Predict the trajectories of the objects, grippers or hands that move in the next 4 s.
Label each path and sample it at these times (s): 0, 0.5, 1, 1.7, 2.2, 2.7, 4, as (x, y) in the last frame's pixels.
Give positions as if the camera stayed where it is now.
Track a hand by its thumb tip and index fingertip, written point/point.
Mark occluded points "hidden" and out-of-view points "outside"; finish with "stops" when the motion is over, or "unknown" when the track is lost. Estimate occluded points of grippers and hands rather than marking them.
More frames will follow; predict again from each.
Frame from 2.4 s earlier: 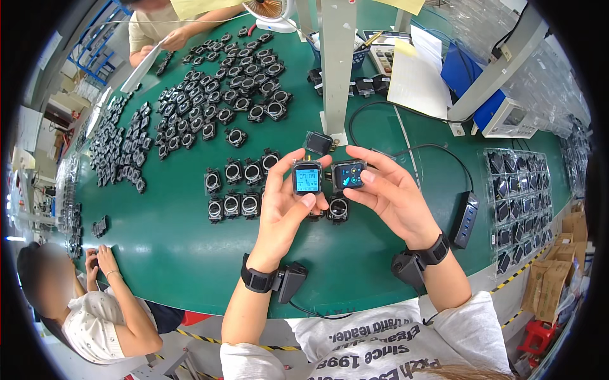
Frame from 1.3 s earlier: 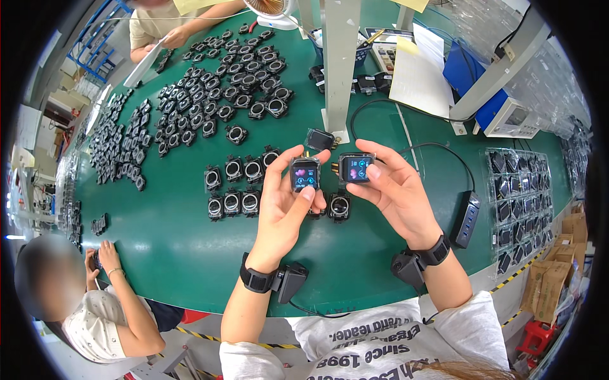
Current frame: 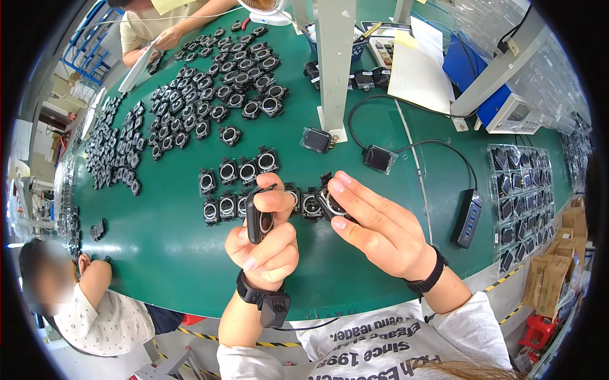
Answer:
black smartwatch body: (259, 217) (258, 213) (275, 202) (320, 240) stops
black smartwatch body: (331, 201) (332, 198) (340, 187) (359, 209) stops
black smartwatch body: (316, 141) (316, 141) (316, 141) (316, 141) (321, 139) (316, 170) (300, 179)
black smartwatch body: (379, 159) (379, 159) (379, 159) (379, 159) (378, 161) (373, 164) (362, 185)
left hand: (244, 234)/(255, 173) (243, 234)/(252, 170) (260, 217)/(282, 160) (315, 258)/(323, 234) (321, 149)/(318, 126) (316, 170)/(311, 153) (306, 194)/(292, 147)
right hand: (342, 222)/(345, 217) (341, 219)/(343, 213) (349, 210)/(350, 203) (361, 223)/(362, 207) (374, 172)/(379, 153) (357, 169)/(355, 140) (362, 165)/(337, 164)

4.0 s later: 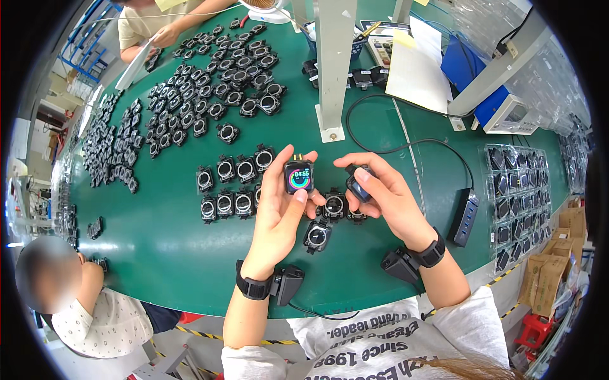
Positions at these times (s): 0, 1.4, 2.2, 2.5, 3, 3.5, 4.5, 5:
black smartwatch body: (299, 177) (313, 196) (299, 211) (296, 211) (296, 186) (274, 239) (277, 222) (277, 222)
black smartwatch body: (361, 183) (370, 195) (379, 205) (376, 204) (386, 185) (382, 209) hidden hidden
group of black smartwatch bodies: (243, 188) (243, 188) (243, 188) (243, 188) (243, 188) (243, 188) (241, 159) (232, 141)
left hand: (305, 191)/(291, 144) (300, 205)/(316, 161) (282, 222)/(306, 174) (280, 222)/(303, 173) (281, 198)/(295, 154) (272, 257)/(275, 234) (234, 178)/(224, 149) (214, 158)/(192, 132)
right hand: (361, 163)/(336, 162) (370, 171)/(345, 181) (374, 181)/(356, 199) (373, 181)/(356, 199) (387, 163)/(362, 169) (381, 208)/(374, 183) (307, 192)/(288, 164) (277, 157)/(260, 135)

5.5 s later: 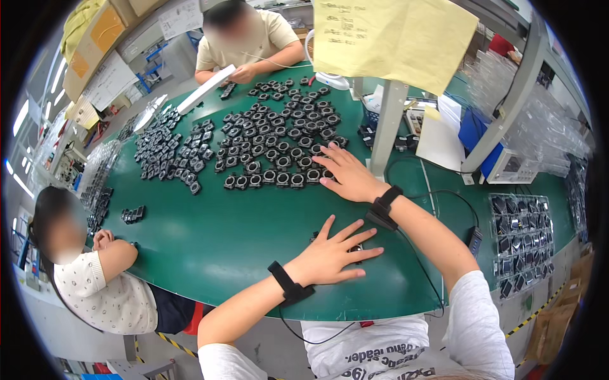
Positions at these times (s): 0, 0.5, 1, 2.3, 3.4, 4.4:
black USB hub: (474, 241) (474, 241) (462, 249) (419, 251) stops
clear plastic tray: (521, 242) (521, 242) (521, 242) (507, 239) (493, 236) (493, 236)
stack of black smartwatch bodies: hidden hidden hidden (477, 241) (471, 266) (474, 252)
stack of black smartwatch bodies: hidden hidden hidden (494, 282) (483, 264) (480, 254)
left hand: (359, 271)/(377, 248) (305, 211)/(314, 186) (432, 265)/(451, 246) (461, 267)/(471, 260) (465, 275)/(466, 259) (470, 258)/(473, 243)
right hand: (324, 184)/(316, 161) (418, 307)/(414, 277) (413, 298)/(429, 268) (500, 295)/(521, 280) (491, 266)/(491, 257) (493, 260)/(486, 250)

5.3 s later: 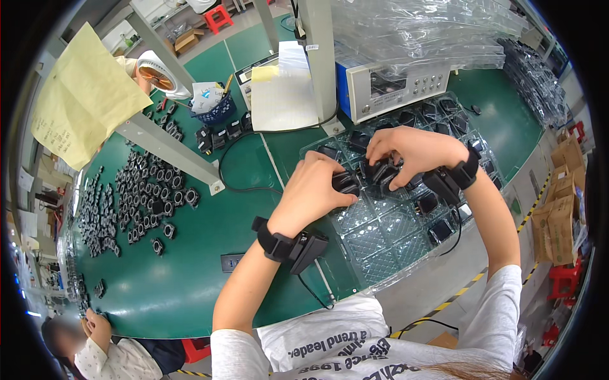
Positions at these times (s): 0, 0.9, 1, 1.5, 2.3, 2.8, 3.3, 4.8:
stack of black smartwatch bodies: (345, 183) (338, 175) (339, 176) (330, 180) (290, 147) (234, 183) (271, 173) (257, 170)
stack of black smartwatch bodies: (382, 174) (366, 157) (366, 157) (365, 160) (295, 257) (237, 282) (272, 234) (304, 215)
left hand: (352, 198)/(337, 171) (333, 195)/(341, 168) (332, 195)/(341, 169) (323, 200)/(335, 173) (297, 170)/(301, 138) (242, 202)/(244, 169) (275, 191)/(274, 164) (390, 140)/(380, 131)
right hand: (397, 187)/(374, 165) (380, 174)/(361, 151) (380, 175)/(361, 153) (381, 179)/(362, 154) (330, 269)/(302, 252) (278, 285)/(254, 270) (311, 239)/(289, 224) (414, 124)/(402, 120)

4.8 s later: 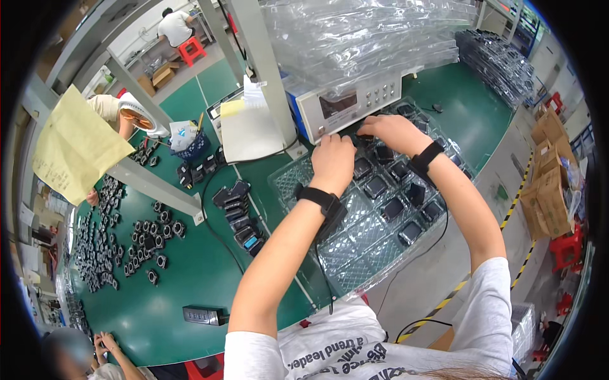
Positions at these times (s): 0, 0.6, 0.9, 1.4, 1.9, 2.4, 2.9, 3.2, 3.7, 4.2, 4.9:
stack of black smartwatch bodies: hidden (367, 168) (367, 170) (389, 192) (389, 192) (410, 224) (352, 197) (261, 189) (286, 170) (264, 192) (264, 194)
stack of black smartwatch bodies: (367, 139) (383, 153) (384, 154) (401, 172) (397, 173) (425, 200) (428, 200) (425, 194) (439, 181) (331, 179) (283, 214)
left hand: (353, 153)/(343, 146) (371, 172)/(356, 163) (373, 181)/(355, 166) (387, 206)/(381, 190) (392, 205)/(376, 189) (408, 238)/(404, 216) (359, 215)/(352, 187) (269, 199)/(262, 184) (298, 174)/(290, 171) (271, 206)/(266, 183) (263, 190)/(260, 178)
right hand: (374, 134)/(362, 132) (387, 156)/(381, 143) (395, 163)/(386, 148) (412, 186)/(397, 167) (411, 184)/(398, 164) (435, 210)/(419, 191) (437, 213)/(423, 195) (436, 208)/(419, 189) (449, 193)/(438, 171) (343, 200)/(330, 176) (284, 231)/(283, 207)

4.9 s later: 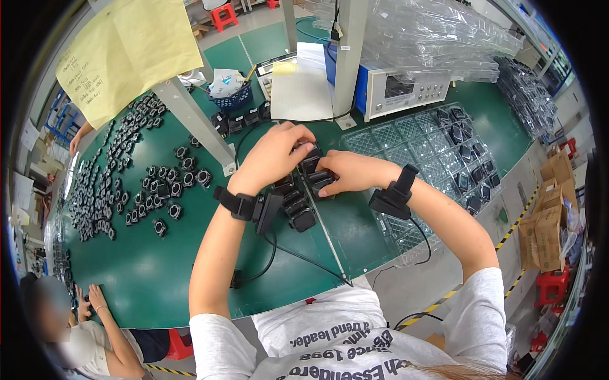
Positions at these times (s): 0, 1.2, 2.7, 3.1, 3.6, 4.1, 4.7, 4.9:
stack of black smartwatch bodies: (323, 180) (329, 192) (331, 198) (327, 191) (319, 180) stops
stack of black smartwatch bodies: hidden (474, 205) (456, 215) (459, 217) (472, 185) (456, 174) (334, 214) (346, 210)
left hand: (311, 152)/(308, 140) (304, 190)/(313, 172) (328, 215)/(341, 188) (324, 204)/(329, 182) (308, 202)/(317, 171) (299, 239)/(313, 223) (302, 262)/(319, 251) (376, 265)/(395, 249)
right hand: (321, 198)/(321, 175) (479, 216)/(474, 200) (461, 227)/(453, 208) (463, 230)/(455, 209) (470, 194)/(472, 185) (451, 188)/(453, 170) (344, 230)/(327, 212) (432, 190)/(425, 173)

